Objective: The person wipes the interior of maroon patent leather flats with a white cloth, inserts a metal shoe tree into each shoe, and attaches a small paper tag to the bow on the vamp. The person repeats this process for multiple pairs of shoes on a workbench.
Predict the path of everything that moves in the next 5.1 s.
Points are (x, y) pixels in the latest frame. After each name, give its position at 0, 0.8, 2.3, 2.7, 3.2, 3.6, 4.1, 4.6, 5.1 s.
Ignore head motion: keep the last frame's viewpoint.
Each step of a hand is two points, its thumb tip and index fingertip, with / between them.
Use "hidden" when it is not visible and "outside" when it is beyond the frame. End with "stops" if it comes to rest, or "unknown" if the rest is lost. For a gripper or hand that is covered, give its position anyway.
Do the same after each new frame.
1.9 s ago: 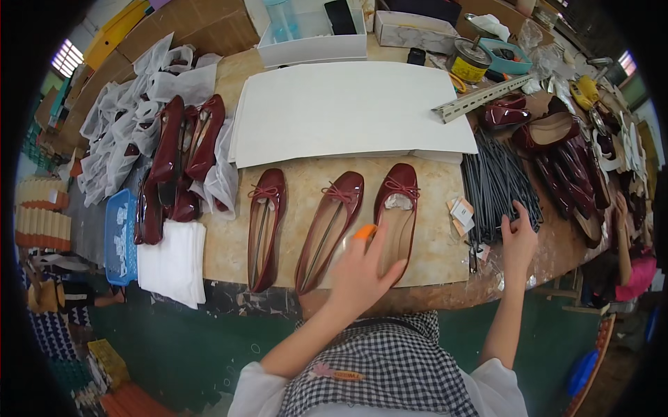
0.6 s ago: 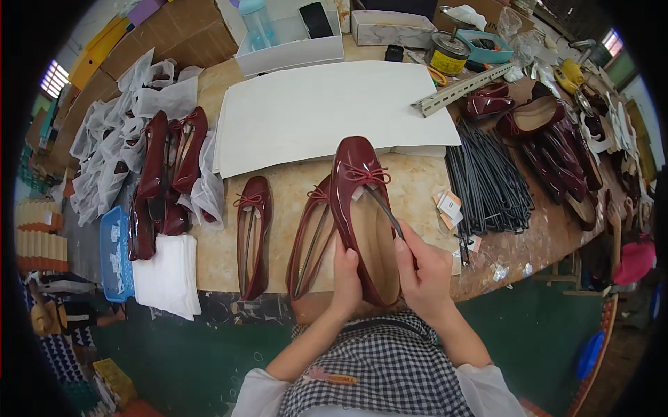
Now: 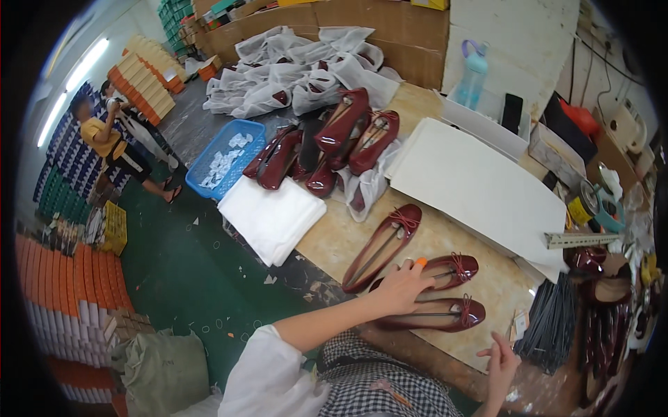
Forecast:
maroon patent flat with bow: (382, 248) (300, 119) hidden hidden hidden hidden hidden hidden hidden
maroon patent flat with bow: (432, 274) (318, 137) hidden hidden hidden hidden hidden hidden hidden
maroon patent flat with bow: (430, 314) (332, 157) hidden hidden hidden hidden hidden hidden hidden
maroon patent flat with bow: hidden hidden (503, 283) (472, 297) (466, 285) (503, 279) stops
maroon patent flat with bow: hidden hidden (581, 272) (597, 280) (501, 263) (516, 288) stops
maroon patent flat with bow: hidden hidden (598, 271) (605, 280) (494, 286) (506, 310) (524, 305) (524, 305) (500, 301)
white tissue paper sheet: (480, 193) (480, 193) (480, 193) (480, 193) (480, 193) (480, 193) (502, 212) (461, 328) (492, 295)
left hand: (415, 303)/(430, 283) (298, 168)/(297, 154) (412, 295)/(409, 279) (393, 300)/(397, 286) (398, 281)/(395, 265) (427, 270)/(420, 239) (501, 255)/(500, 244) (471, 319)/(480, 299) (463, 369)/(453, 359)
right hand: (498, 344)/(497, 333) (507, 347)/(508, 336) (563, 274)/(578, 271) (569, 287)/(580, 288) (455, 344)/(465, 339) (456, 361)/(465, 368) (508, 355)/(522, 332) (464, 348)/(497, 316) (481, 303)/(488, 292)

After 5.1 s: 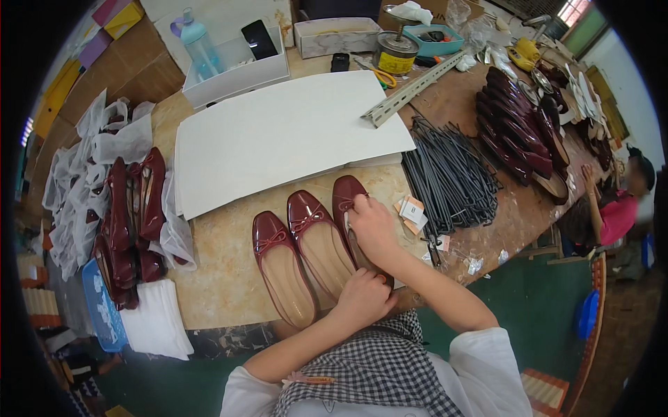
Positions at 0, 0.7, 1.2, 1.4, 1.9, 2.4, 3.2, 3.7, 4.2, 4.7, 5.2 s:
maroon patent flat with bow: (284, 269) (284, 269) (284, 269) (284, 269) (284, 269) (284, 269) (284, 269) (256, 269) (274, 263) (258, 272) (265, 236)
white tissue paper sheet: (287, 139) (284, 137) (366, 300) (320, 292) (309, 234) (313, 229) stops
white tissue paper sheet: hidden hidden (282, 137) (282, 137) (282, 137) (282, 137) (299, 270) (269, 251) (262, 240) (241, 250) (257, 211)
thin dark shoe tree rod: hidden hidden hidden hidden hidden hidden hidden hidden hidden (439, 207) (300, 241)
left hand: (395, 296)/(379, 295) (280, 146)/(269, 125) (352, 291)/(348, 275) (310, 258)/(303, 238) (368, 299)/(355, 302) (316, 185)/(305, 167) (290, 264)/(278, 240) (330, 316)/(317, 304) (319, 304)/(310, 297) (237, 284)/(243, 265) (250, 262)/(268, 243)
right hand: (353, 231)/(350, 215) (391, 255)/(393, 230) (357, 273)/(345, 252) (340, 293)/(321, 256) (316, 241)/(313, 231) (338, 240)/(331, 211) (330, 286)/(316, 241) (275, 256)/(273, 249) (267, 235)/(258, 206) (443, 200)/(449, 200) (332, 285)/(325, 261)

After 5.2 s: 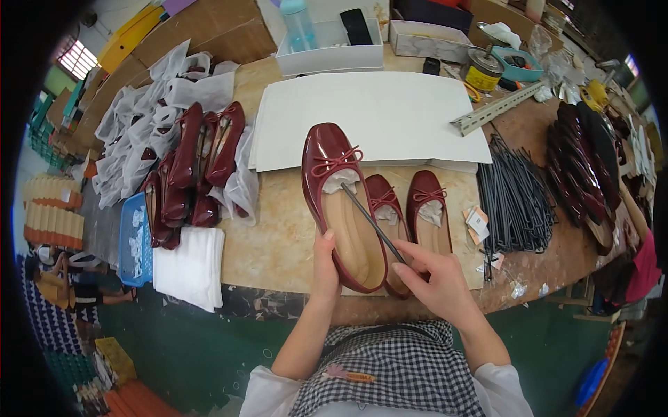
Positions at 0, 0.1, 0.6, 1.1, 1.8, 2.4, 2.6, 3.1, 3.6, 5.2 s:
maroon patent flat with bow: (343, 206) (341, 208) (347, 226) (291, 237) (291, 237) (291, 237) (291, 237) (291, 237) (291, 237) hidden
maroon patent flat with bow: (388, 227) (388, 227) (388, 227) (390, 234) (351, 218) (346, 226) (331, 248) (331, 248) (331, 248) hidden
maroon patent flat with bow: (429, 219) (429, 219) (429, 219) (429, 219) (429, 219) (429, 219) (432, 230) (372, 212) (375, 221) hidden
white tissue paper sheet: (431, 212) (431, 212) (431, 212) (431, 212) (431, 212) (431, 212) (431, 212) (372, 189) (373, 199) hidden
white tissue paper sheet: (386, 214) (386, 214) (386, 214) (386, 214) (350, 193) hidden hidden hidden hidden hidden
white tissue paper sheet: (340, 181) (340, 184) (348, 194) hidden hidden hidden hidden hidden hidden hidden
thin dark shoe tree rod: (373, 222) (369, 221) (353, 228) (286, 244) (286, 244) (286, 244) (286, 244) (286, 244) (286, 244) hidden
thin dark shoe tree rod: hidden hidden hidden (511, 218) (376, 222) (348, 236) (334, 259) (334, 259) (334, 259) hidden
thin dark shoe tree rod: hidden hidden hidden hidden hidden hidden (493, 218) (400, 236) (401, 227) hidden
left hand: (320, 228)/(339, 216) (316, 231)/(336, 217) (323, 248)/(346, 238) (367, 254)/(353, 228) (323, 243)/(345, 223) (365, 249)/(344, 216) (403, 249)/(397, 221) (357, 230)/(362, 216) (352, 248)/(358, 222) unknown
right hand: (401, 268)/(399, 243) (395, 265)/(391, 241) (364, 265)/(365, 242) (511, 217)/(517, 220) (397, 263)/(395, 240) (493, 221)/(498, 218) (495, 217)/(501, 222) (434, 284)/(434, 264) (410, 258)/(412, 236) (555, 238)/(555, 225)

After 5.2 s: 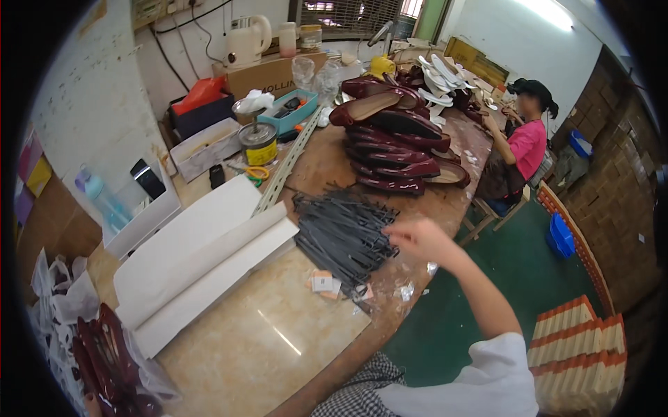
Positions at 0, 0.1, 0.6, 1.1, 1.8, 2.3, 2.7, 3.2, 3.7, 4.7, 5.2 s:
maroon patent flat with bow: (365, 108) (365, 108) (364, 109) (293, 249) (268, 352) (232, 376) stops
maroon patent flat with bow: (374, 89) (374, 89) (367, 86) (304, 210) (290, 337) (246, 349) stops
maroon patent flat with bow: hidden hidden (396, 86) (359, 163) (276, 318) (239, 322) (254, 330) (254, 330) (279, 310) stops
white tissue paper sheet: (198, 261) (198, 261) (198, 261) (198, 261) (198, 261) (198, 261) (190, 264) (324, 356) (291, 317) (278, 300) (278, 300)
white tissue paper sheet: hidden hidden hidden hidden hidden hidden hidden (193, 265) (193, 265) (291, 319) (265, 335)
right hand: (391, 238)/(385, 228) (396, 204)/(392, 191) (396, 97)/(393, 87) (334, 227)/(326, 222) (328, 320)/(315, 308) (307, 316)/(297, 304) (337, 320)/(326, 299) (303, 345)/(286, 319) (300, 315)/(285, 304) (312, 305)/(304, 293) (282, 338)/(257, 313)

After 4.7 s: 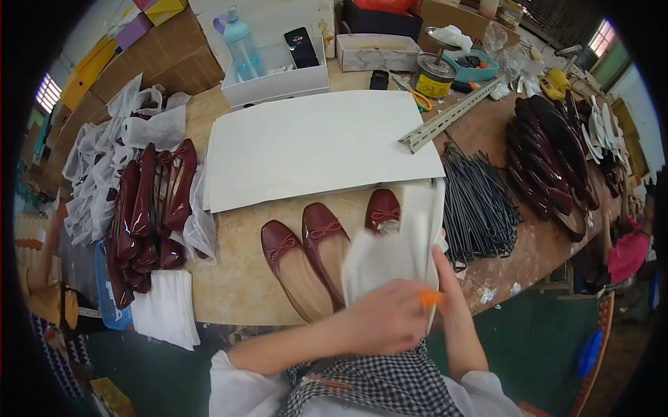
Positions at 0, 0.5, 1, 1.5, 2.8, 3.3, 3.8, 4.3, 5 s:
maroon patent flat with bow: (296, 271) (296, 271) (296, 271) (296, 271) (296, 267) (291, 274) (274, 273) (305, 242) (243, 270)
maroon patent flat with bow: (328, 250) (328, 250) (333, 258) stops
white tissue paper sheet: (395, 255) (359, 255) (332, 255) (327, 245) stops
white tissue paper sheet: (318, 147) (318, 147) (318, 147) (302, 146) (280, 266) (280, 258) (261, 247) (302, 221) hidden
thin dark shoe tree rod: hidden hidden hidden hidden hidden hidden (461, 203) (325, 246) (270, 266)
left hand: (393, 290)/(397, 275) (358, 274)/(347, 255) (372, 321)/(366, 315) (329, 168)/(313, 153) (346, 318)/(337, 314) (313, 311)/(304, 299) (260, 288)/(282, 276) (305, 277)/(295, 250) (298, 284)/(269, 259)
right hand: (418, 253)/(412, 237) (369, 267)/(362, 229) (343, 255)/(332, 229) (369, 249)/(366, 222) (292, 266)/(290, 259) (317, 244)/(313, 222) (454, 229)/(460, 225) (345, 285)/(342, 264) (449, 223)/(457, 226)

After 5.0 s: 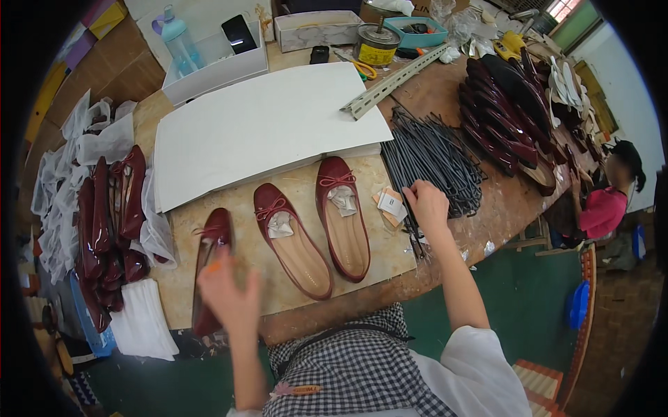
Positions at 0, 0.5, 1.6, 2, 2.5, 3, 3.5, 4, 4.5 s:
maroon patent flat with bow: (212, 269) (212, 269) (212, 269) (212, 269) (212, 269) (212, 269) (174, 251) (87, 232) hidden
maroon patent flat with bow: (292, 241) (296, 254) (271, 257) (224, 273) (224, 273) (224, 273) (186, 264) (106, 230) hidden
maroon patent flat with bow: (342, 219) (342, 219) (342, 219) (328, 233) (272, 227) (302, 248) (226, 289) (128, 224) hidden
white tissue paper sheet: (342, 200) (342, 200) (342, 200) (342, 200) (272, 210) hidden hidden hidden hidden
white tissue paper sheet: (280, 224) (296, 226) (263, 229) (253, 230) hidden hidden hidden hidden hidden
thin dark shoe tree rod: (228, 256) (200, 273) (200, 273) (200, 273) (200, 273) (200, 273) hidden hidden hidden
thin dark shoe tree rod: (406, 198) (372, 172) (279, 265) (237, 272) (237, 272) (237, 272) hidden hidden hidden
thin dark shoe tree rod: hidden hidden hidden (438, 179) (298, 228) (317, 243) (237, 283) hidden hidden
left hand: (260, 272)/(228, 249) (276, 263)/(302, 248) (262, 263)/(246, 243) (312, 243)/(307, 224) (277, 251)/(271, 228) (311, 264)/(296, 243) (201, 284)/(192, 265) (71, 244)/(67, 244) (110, 190)/(104, 179)
right hand: (409, 189)/(418, 191) (391, 216)/(390, 198) (382, 215)/(384, 204) (436, 188)/(440, 184) (330, 271)/(321, 248) (331, 270)/(325, 248) (372, 247)/(362, 232) (416, 248)/(414, 236) (512, 159)/(518, 132)

